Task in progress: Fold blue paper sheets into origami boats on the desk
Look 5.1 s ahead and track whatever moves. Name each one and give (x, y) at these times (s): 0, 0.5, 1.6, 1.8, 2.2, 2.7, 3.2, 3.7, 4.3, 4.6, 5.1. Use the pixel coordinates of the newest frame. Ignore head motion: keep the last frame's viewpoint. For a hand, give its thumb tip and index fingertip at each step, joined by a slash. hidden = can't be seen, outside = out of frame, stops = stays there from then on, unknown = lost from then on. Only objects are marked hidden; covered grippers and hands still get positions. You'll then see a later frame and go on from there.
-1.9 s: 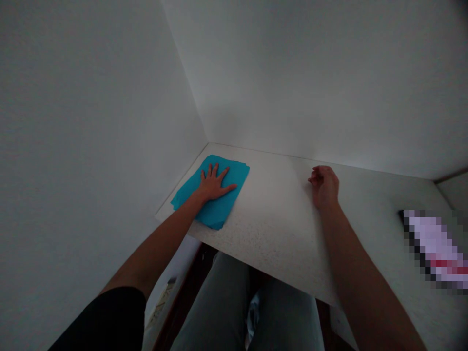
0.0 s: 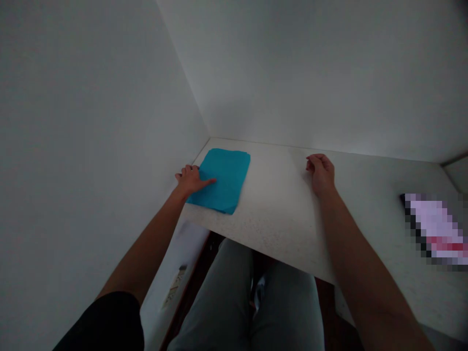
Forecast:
blue paper sheet: (221, 180) (223, 181) (285, 169) (285, 166) (288, 169) (289, 175) (295, 175) (294, 161) (290, 178) (291, 179) (291, 182)
left hand: (213, 179)/(198, 169) (206, 177)/(201, 174) (277, 167)/(277, 164) (276, 166)/(275, 159) (275, 163)/(273, 160) (274, 160)/(271, 150) (276, 157)/(273, 157) (270, 157)/(269, 156) (268, 175)/(272, 170) (280, 181)/(280, 165) (281, 181)/(281, 168)
right hand: (307, 154)/(309, 160) (308, 154)/(311, 161) (311, 158)/(314, 154) (313, 161)/(320, 154) (312, 171)/(314, 158) (311, 171)/(318, 156) (331, 163)/(328, 163) (321, 167)/(323, 168) (309, 187)/(309, 187) (301, 185)/(309, 172) (300, 190)/(303, 186)

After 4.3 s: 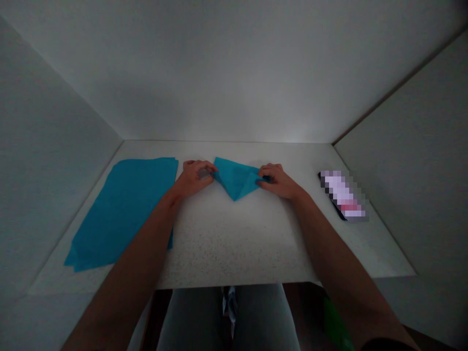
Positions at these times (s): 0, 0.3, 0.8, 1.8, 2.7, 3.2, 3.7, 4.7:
blue paper sheet: (236, 177) (238, 178) (239, 181) (239, 181) (243, 170) (240, 162) (239, 174) (241, 165)
left hand: (212, 178)/(217, 172) (227, 182)/(224, 164) (228, 183)/(226, 167) (223, 181)/(213, 167) (220, 169)/(216, 167) (213, 165)/(216, 161) (217, 167)/(212, 162) (220, 164)/(211, 159)
right hand: (256, 183)/(255, 183) (248, 182)/(253, 166) (248, 189)/(250, 183) (256, 175)/(260, 171) (268, 160)/(270, 157) (270, 159)/(266, 161) (259, 170)/(258, 156) (262, 160)/(265, 152)

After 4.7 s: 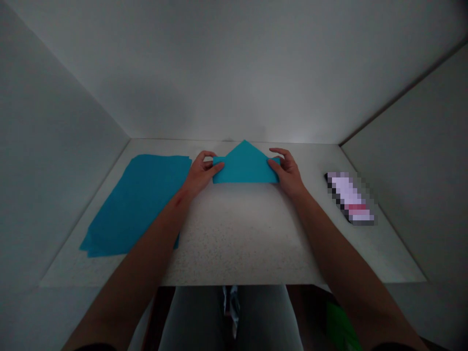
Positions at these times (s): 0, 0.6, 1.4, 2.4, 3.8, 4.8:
blue paper sheet: (246, 165) (246, 160) (243, 155) (238, 154) (243, 150) (244, 167)
left hand: (225, 164)/(216, 159) (224, 164)/(224, 160) (220, 162)/(221, 155) (216, 153)/(215, 154) (220, 160)/(216, 152) (222, 161)/(219, 157)
right hand: (268, 160)/(270, 152) (265, 164)/(272, 158) (262, 174)/(262, 154) (265, 166)/(267, 163) (268, 161)/(270, 151) (268, 160)/(268, 152)

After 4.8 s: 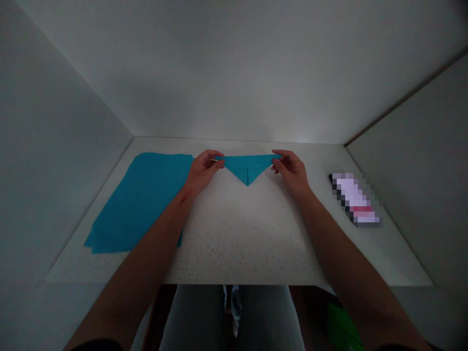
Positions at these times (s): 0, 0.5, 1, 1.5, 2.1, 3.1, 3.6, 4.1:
blue paper sheet: (248, 167) (248, 168) (254, 172) (253, 162) (244, 177) (246, 182) (250, 178) (247, 171)
left hand: (225, 160)/(222, 156) (225, 162)/(223, 160) (232, 172)/(231, 168) (237, 175)/(237, 174) (234, 179)/(237, 165) (233, 181)/(235, 174) (236, 181)/(237, 172) (238, 180)/(237, 163)
right hand: (272, 160)/(271, 152) (273, 161)/(273, 156) (277, 159)/(278, 151) (267, 167)/(270, 149) (253, 185)/(247, 163) (255, 182)/(259, 175) (259, 172)/(262, 171) (259, 174)/(258, 161)

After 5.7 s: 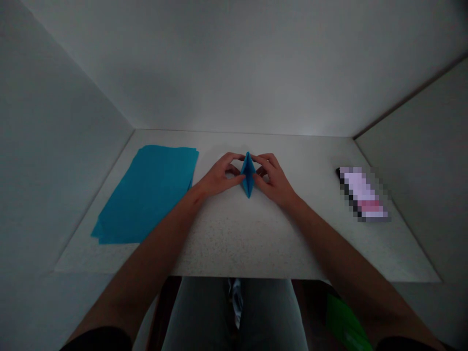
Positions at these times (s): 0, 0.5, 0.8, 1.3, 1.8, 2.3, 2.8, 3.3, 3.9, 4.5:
blue paper sheet: (248, 175) (248, 160) (246, 168) (249, 160) (245, 158) (244, 162) (239, 160) (234, 159) stops
left hand: (244, 178)/(246, 159) (238, 164)/(239, 161) (242, 168)/(241, 159) (233, 153)/(228, 158) (241, 163)/(235, 153) (228, 147)/(224, 159) (209, 134)/(217, 149) (200, 131)/(213, 142) stops
right hand: (252, 175)/(247, 156) (258, 166)/(255, 164) (252, 170)/(253, 162) (263, 159)/(265, 164) (264, 161)/(267, 162) (262, 162)/(261, 172) (266, 160)/(254, 171) (258, 171)/(250, 158) (256, 175)/(247, 162) (265, 170)/(249, 163)

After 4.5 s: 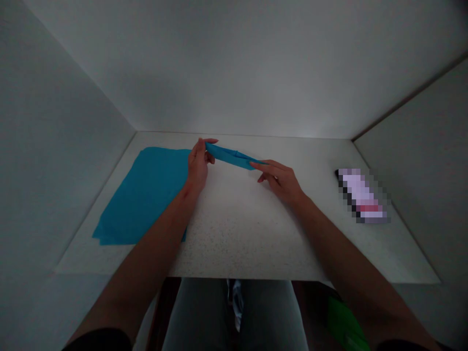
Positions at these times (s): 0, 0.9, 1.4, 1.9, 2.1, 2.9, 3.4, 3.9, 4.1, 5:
blue paper sheet: (234, 157) (362, 126) (326, 149) stops
blue paper sheet: (148, 192) (148, 192) (148, 192) (148, 192) (147, 206) (152, 203) (201, 177) (242, 198) (247, 183) (248, 164)
left hand: (199, 134)/(215, 144) (193, 134)/(204, 140) (195, 135)/(204, 140) (177, 212)/(173, 192) (161, 265)/(157, 232) (109, 230)/(113, 224) (155, 116)/(156, 123) (250, 143)/(249, 141) (224, 137)/(214, 126) (219, 156)/(216, 155)
right hand: (264, 172)/(248, 165) (311, 152)/(335, 123) (281, 162)/(283, 142) (254, 183)/(266, 192) (253, 183)/(262, 192) (257, 176)/(255, 183) (276, 156)/(267, 159) (265, 169)/(264, 169) (269, 163)/(270, 167) (276, 158)/(277, 163)

